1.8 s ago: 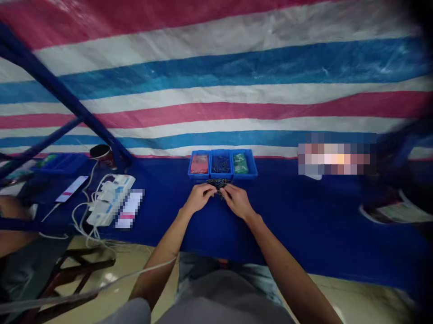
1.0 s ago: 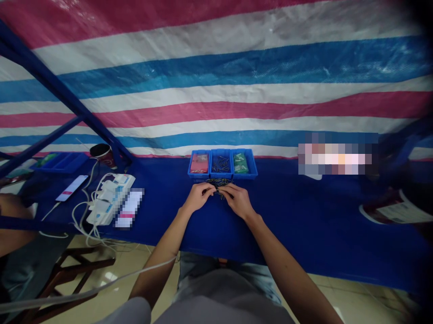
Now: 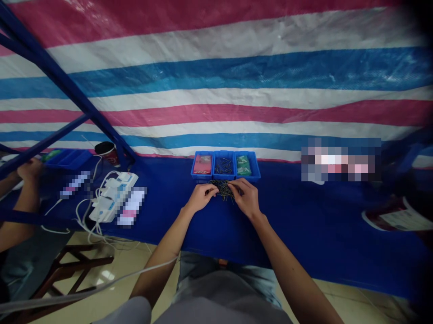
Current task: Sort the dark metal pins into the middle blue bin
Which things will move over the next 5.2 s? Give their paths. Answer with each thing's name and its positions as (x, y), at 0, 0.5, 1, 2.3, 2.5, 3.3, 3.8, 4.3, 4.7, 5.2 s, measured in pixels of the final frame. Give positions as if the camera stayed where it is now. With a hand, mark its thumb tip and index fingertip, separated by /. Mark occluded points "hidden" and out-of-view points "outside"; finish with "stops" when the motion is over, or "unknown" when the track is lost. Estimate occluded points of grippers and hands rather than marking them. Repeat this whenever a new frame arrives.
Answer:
small bunch of dark pins: (227, 184) (224, 172) hidden hidden hidden hidden hidden hidden hidden hidden
right hand: (230, 185)/(227, 184) (226, 172)/(224, 173) (229, 187)/(227, 187) (226, 190)/(224, 190) (225, 192)/(223, 191) (223, 192)/(222, 191) (223, 193)/(219, 192) (220, 195)/(218, 190) (224, 192)/(220, 190) (224, 192)/(221, 193)

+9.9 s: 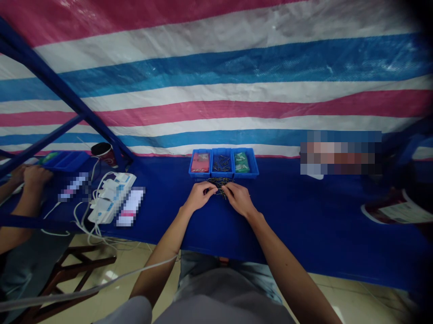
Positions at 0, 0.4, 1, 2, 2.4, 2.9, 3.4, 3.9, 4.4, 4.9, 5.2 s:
small bunch of dark pins: hidden hidden hidden (226, 183) (220, 167) hidden hidden hidden hidden hidden hidden
left hand: (218, 189)/(217, 192) (217, 188)/(216, 192) (217, 188)/(216, 192) (217, 188)/(217, 191) (217, 188)/(217, 191) (217, 189)/(216, 187) (216, 189)/(215, 189) (217, 189)/(215, 188) (214, 186)/(209, 185) (210, 185)/(208, 186) (210, 184)/(212, 186)
right hand: (224, 187)/(225, 194) (223, 190)/(219, 188) (223, 189)/(219, 189) (228, 184)/(225, 188) (222, 167)/(221, 168) (229, 173)/(227, 174) (231, 182)/(229, 183) stops

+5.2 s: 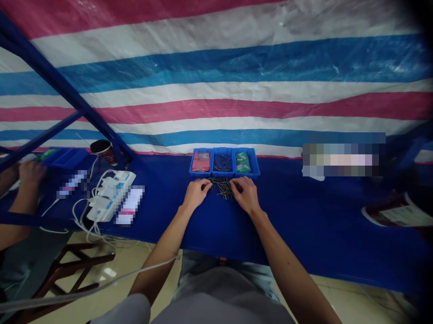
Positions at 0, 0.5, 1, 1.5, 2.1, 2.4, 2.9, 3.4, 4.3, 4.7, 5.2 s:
left hand: (211, 184)/(212, 186) (211, 186)/(212, 185) (208, 187)/(210, 187) (214, 187)/(214, 186) (219, 189)/(219, 188) (219, 187)/(219, 187) (219, 188)/(220, 193) stops
right hand: (231, 182)/(230, 185) (232, 182)/(231, 184) (232, 182)/(231, 185) (228, 185)/(226, 186) (224, 189)/(220, 188) (225, 188)/(220, 188) (225, 189)/(220, 189) (224, 189)/(221, 190) (224, 187)/(223, 190) (223, 189)/(219, 189) (223, 189)/(220, 190)

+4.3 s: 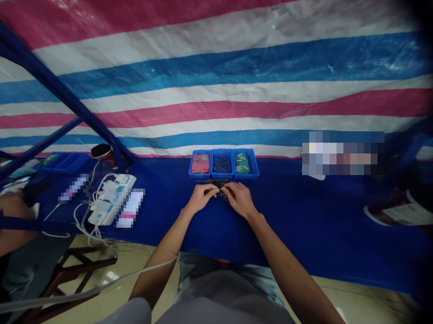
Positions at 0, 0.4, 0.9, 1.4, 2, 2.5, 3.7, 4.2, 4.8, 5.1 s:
small bunch of dark pins: hidden hidden hidden hidden (225, 186) (228, 170) hidden hidden hidden hidden
left hand: (219, 190)/(219, 195) (219, 190)/(219, 193) (219, 190)/(220, 194) (219, 190)/(220, 194) (218, 188)/(219, 192) (209, 184)/(208, 183) (214, 188)/(215, 189) (216, 190)/(217, 190) (217, 191)/(217, 198) (217, 190)/(219, 194)
right hand: (223, 189)/(223, 191) (222, 190)/(219, 190) (223, 190)/(219, 191) (223, 190)/(220, 191) (227, 187)/(225, 190) (231, 171)/(229, 172) (222, 187)/(219, 184) (220, 189)/(218, 191) (231, 182)/(228, 184) (232, 180)/(229, 183)

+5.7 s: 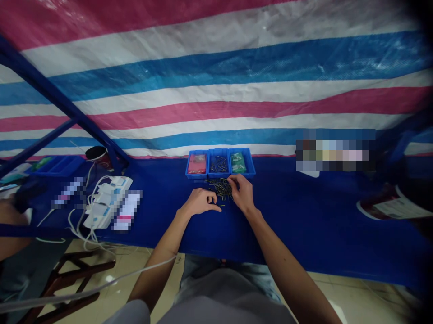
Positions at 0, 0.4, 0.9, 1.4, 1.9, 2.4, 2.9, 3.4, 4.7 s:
left hand: (222, 208)/(214, 204) (219, 197)/(213, 199) (216, 192)/(211, 195) (213, 187)/(214, 189) stops
right hand: (231, 179)/(228, 181) (230, 180)/(227, 181) (229, 180)/(226, 182) (220, 186)/(218, 188) (217, 190)/(213, 189) stops

